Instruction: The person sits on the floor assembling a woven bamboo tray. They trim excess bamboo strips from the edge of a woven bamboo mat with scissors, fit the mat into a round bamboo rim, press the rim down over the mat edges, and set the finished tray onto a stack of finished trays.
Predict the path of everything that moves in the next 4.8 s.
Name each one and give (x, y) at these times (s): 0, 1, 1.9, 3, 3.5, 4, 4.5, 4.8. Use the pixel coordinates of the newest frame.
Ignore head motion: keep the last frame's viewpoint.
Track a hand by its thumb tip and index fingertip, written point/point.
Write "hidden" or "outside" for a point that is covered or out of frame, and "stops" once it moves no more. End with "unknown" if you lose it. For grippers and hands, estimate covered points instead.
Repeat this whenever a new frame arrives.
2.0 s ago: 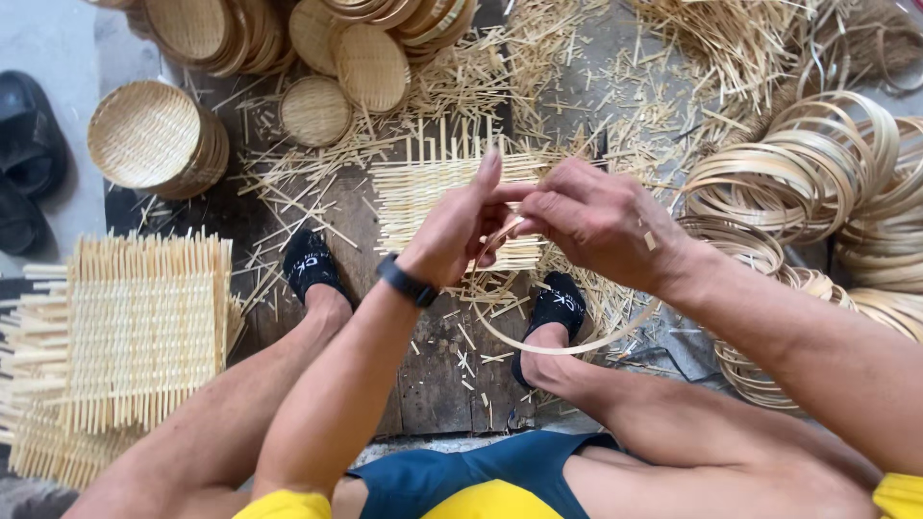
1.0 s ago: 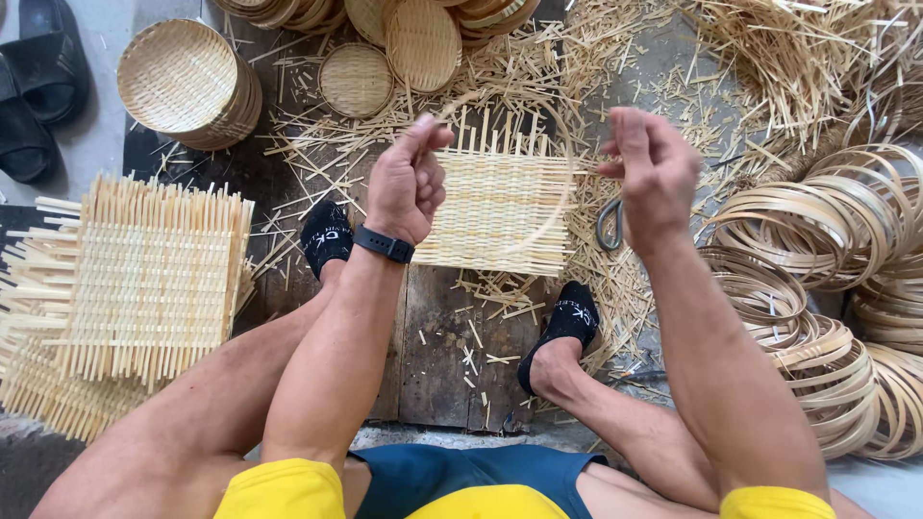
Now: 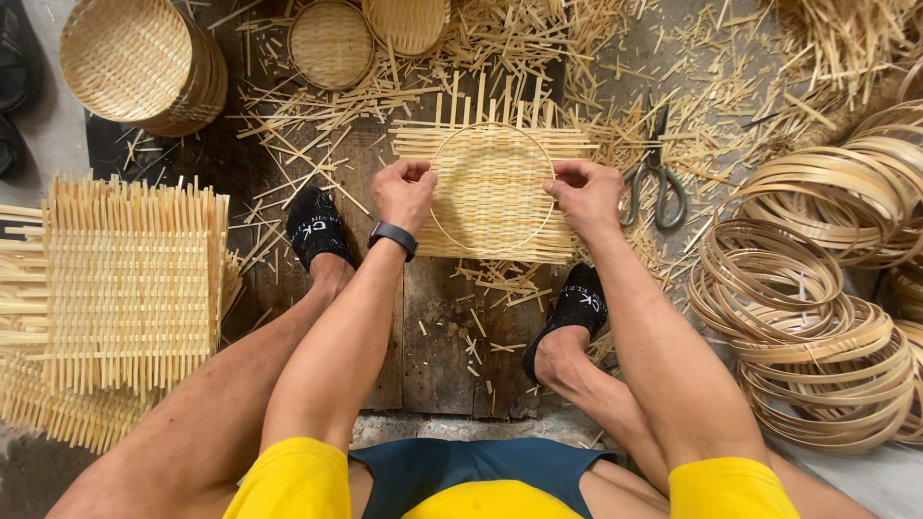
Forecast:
thin bamboo rim ring: (492, 190) (485, 193) (490, 194) (499, 172) (495, 184) (494, 183) (502, 181) (528, 157)
woven bamboo mat: (492, 190) (492, 190) (491, 173) (506, 112) (503, 136) (504, 141) (525, 158) (556, 167)
left hand: (435, 164)/(431, 157) (434, 173)/(428, 169) (443, 157)/(432, 148) (496, 123)/(495, 116) (497, 117)/(486, 127) (492, 103)/(476, 128) (530, 152)/(505, 117) (524, 185)/(528, 164)
right hand: (546, 181)/(552, 168) (540, 182)/(545, 174) (531, 170)/(548, 148) (514, 122)/(521, 102) (510, 122)/(512, 128) (523, 113)/(517, 151) (608, 56)/(579, 78) (799, 134)/(807, 181)

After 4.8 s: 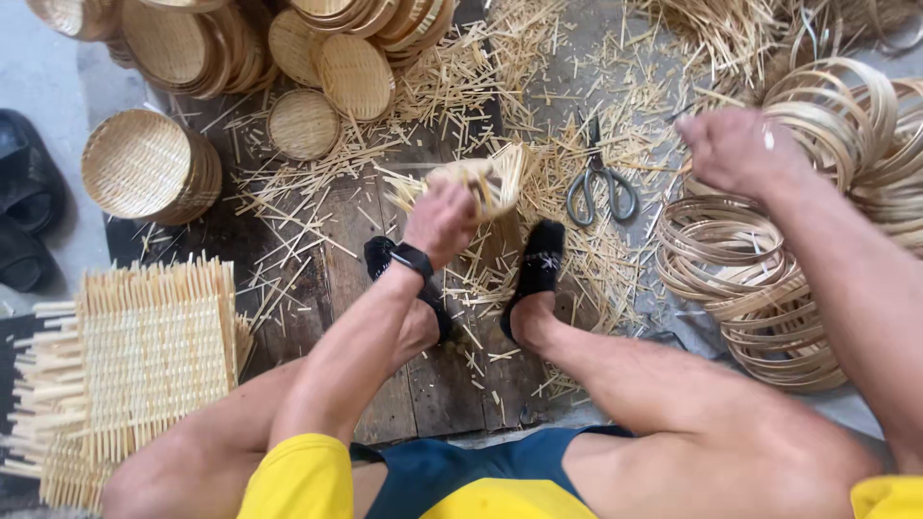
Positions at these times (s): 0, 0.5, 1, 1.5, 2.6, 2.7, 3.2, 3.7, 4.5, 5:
thin bamboo rim ring: (470, 190) (464, 219) (466, 215) (469, 218) (470, 226) stops
woven bamboo mat: (467, 187) (464, 223) (470, 220) (472, 225) (470, 232) (472, 229) (473, 233) (474, 237) (467, 230) (468, 229)
large metal scissors: (597, 173) (597, 173) (598, 202) (542, 214) stops
round dark wooden mold: (483, 187) (464, 216) (466, 212) (470, 219) (472, 227) (475, 224) (476, 229) (479, 234) (471, 231) (472, 231)
left hand: (474, 214)/(471, 195) (507, 220)/(448, 183) (499, 236)/(482, 186) (502, 241)/(467, 192) (477, 267)/(502, 210) (500, 251)/(458, 187) (489, 257)/(477, 192) (477, 272)/(504, 211) (505, 248)/(455, 200) (495, 259)/(477, 196)
right hand: (686, 125)/(709, 161) (581, 196)/(610, 177) (587, 224)/(591, 222) (552, 229)/(575, 207) (563, 203)/(571, 201) (566, 203)/(576, 201) (564, 210)/(575, 199) (551, 220)/(571, 199) (562, 216)/(571, 206) (560, 215)/(571, 203)

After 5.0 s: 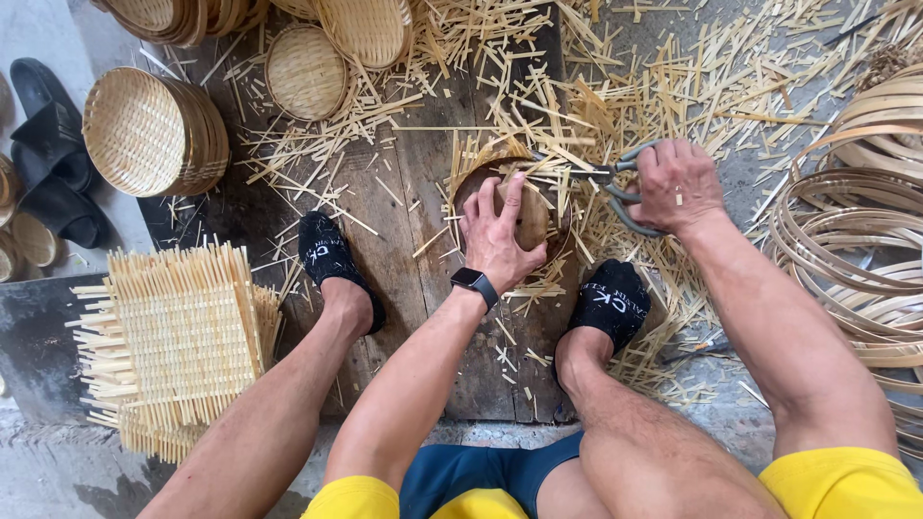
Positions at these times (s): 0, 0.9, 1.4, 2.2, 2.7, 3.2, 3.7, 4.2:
thin bamboo rim ring: (508, 215) (510, 216) (514, 219) (518, 227) (524, 235) (518, 231) (518, 224) (520, 232)
large metal scissors: (606, 179) (608, 178) (597, 177) (684, 126) stops
round dark wooden mold: (511, 215) (511, 216) (515, 220) (521, 231) (524, 238) (519, 233) (517, 222) (522, 234)
left hand: (539, 249)/(519, 172) (521, 266)/(554, 201) (542, 270)/(550, 194) (520, 165)/(507, 153) (538, 177)/(524, 171) (471, 220)/(462, 218) (475, 245)/(469, 240) (499, 264)/(495, 259)
right hand: (635, 186)/(653, 171) (630, 182)/(654, 165) (619, 192)/(648, 164) (576, 223)/(584, 210) (564, 214)/(574, 213) (569, 243)/(572, 239) (572, 249)/(572, 244) (572, 250)/(579, 254)

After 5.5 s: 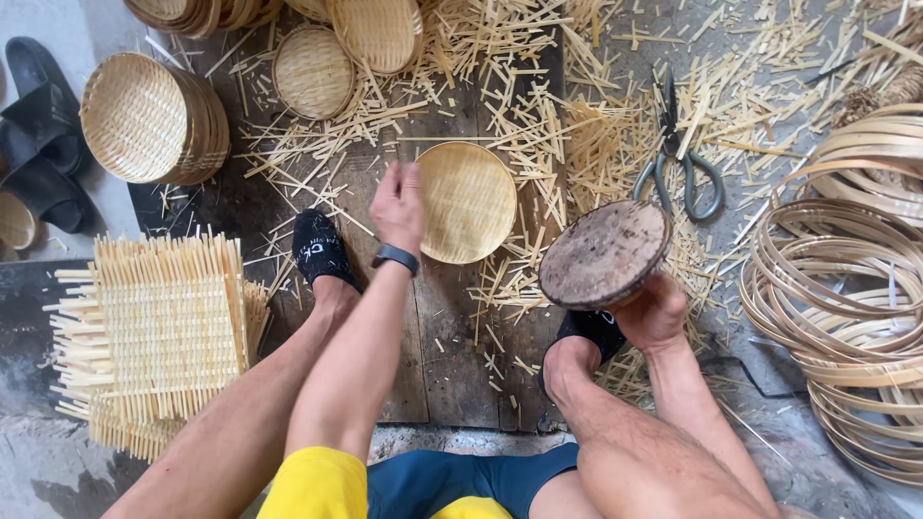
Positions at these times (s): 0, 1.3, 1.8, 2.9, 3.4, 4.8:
thin bamboo rim ring: (461, 202) (127, 97) (110, 96) (113, 113) stops
woven bamboo mat: (461, 202) (127, 97) (110, 96) (113, 113) stops
round dark wooden mold: (606, 255) (546, 239) (523, 228) (493, 208) hidden hidden
woven bamboo mat: (170, 326) (170, 326) (170, 326) (292, 167) (503, 213) (497, 222)
left hand: (417, 162)/(400, 160) (186, 149)/(197, 141) (171, 149)/(132, 116) (312, 230)/(318, 209) (448, 226)/(398, 195) (484, 292)/(512, 243)
right hand: (648, 272)/(615, 237) (624, 237)/(583, 240) (569, 247)/(564, 233) (604, 215)/(577, 215) (559, 225)/(563, 206) (679, 231)/(700, 220)

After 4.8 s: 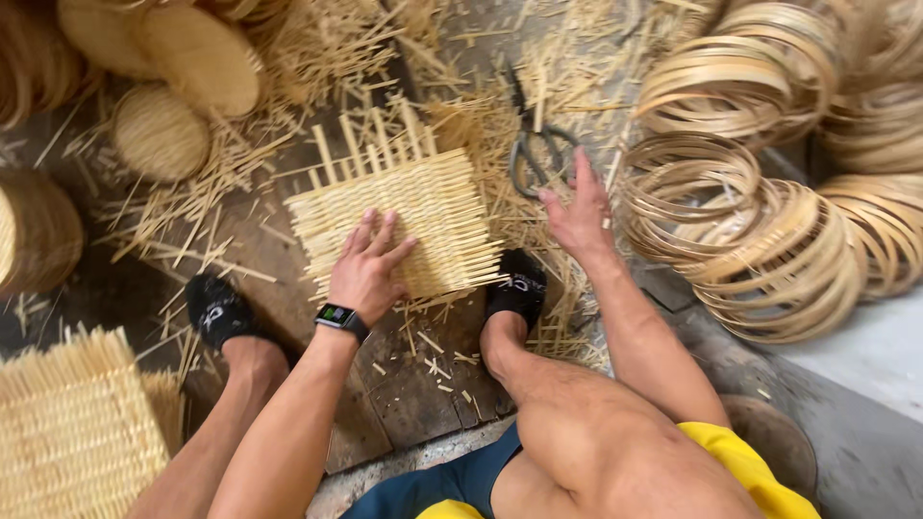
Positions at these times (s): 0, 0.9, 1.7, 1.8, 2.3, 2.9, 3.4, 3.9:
thin bamboo rim ring: hidden (859, 156) (877, 261) (887, 254) outside (897, 192) (539, 204) (469, 328)
pale bamboo hoop: hidden (854, 163) (819, 241) stops
left hand: (404, 293)/(415, 238) (411, 269)/(395, 211) (411, 268)/(386, 218) (412, 267)/(388, 217) (440, 266)/(419, 217) (484, 235)/(478, 203) (444, 193)/(446, 154) (396, 223)/(407, 203)
right hand: (552, 186)/(566, 172) (812, 221)/(832, 214) (851, 290)/(844, 284) (878, 291)/(870, 282) outside outside (522, 241)/(532, 183) (434, 245)/(420, 217)

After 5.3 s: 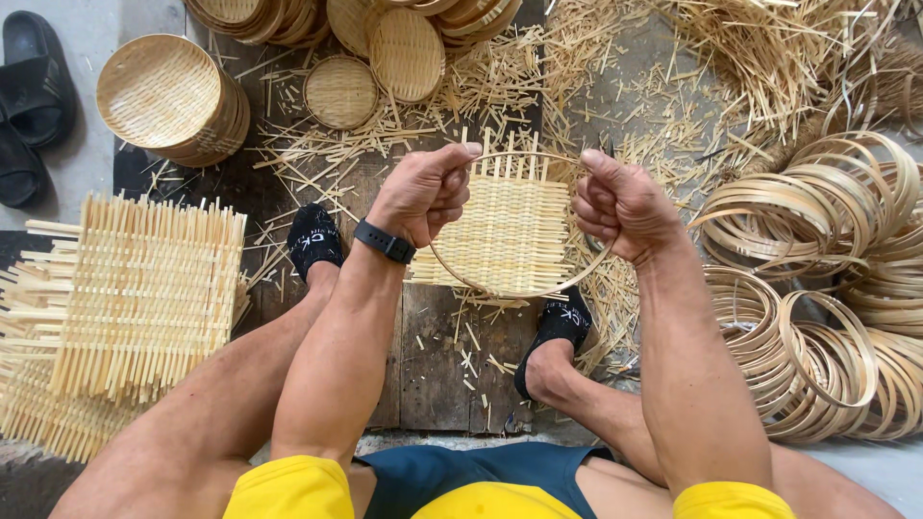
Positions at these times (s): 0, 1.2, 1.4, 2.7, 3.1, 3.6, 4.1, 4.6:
thin bamboo rim ring: (519, 223) (490, 231) (487, 234) (487, 237) (484, 236) (497, 234) (492, 237) (485, 235)
left hand: (472, 146)/(445, 182) (444, 209)/(439, 202) (443, 216)/(437, 211) (446, 218)/(441, 216) (467, 200)/(464, 186) (494, 181)/(495, 179) (494, 180)/(491, 187) (503, 171)/(494, 187)
right hand: (592, 149)/(619, 199) (541, 226)/(545, 215) (535, 231)/(535, 222) (531, 235)/(537, 227) (492, 256)/(504, 216) (477, 278)/(466, 238) (500, 189)/(497, 191) (512, 176)/(509, 217)

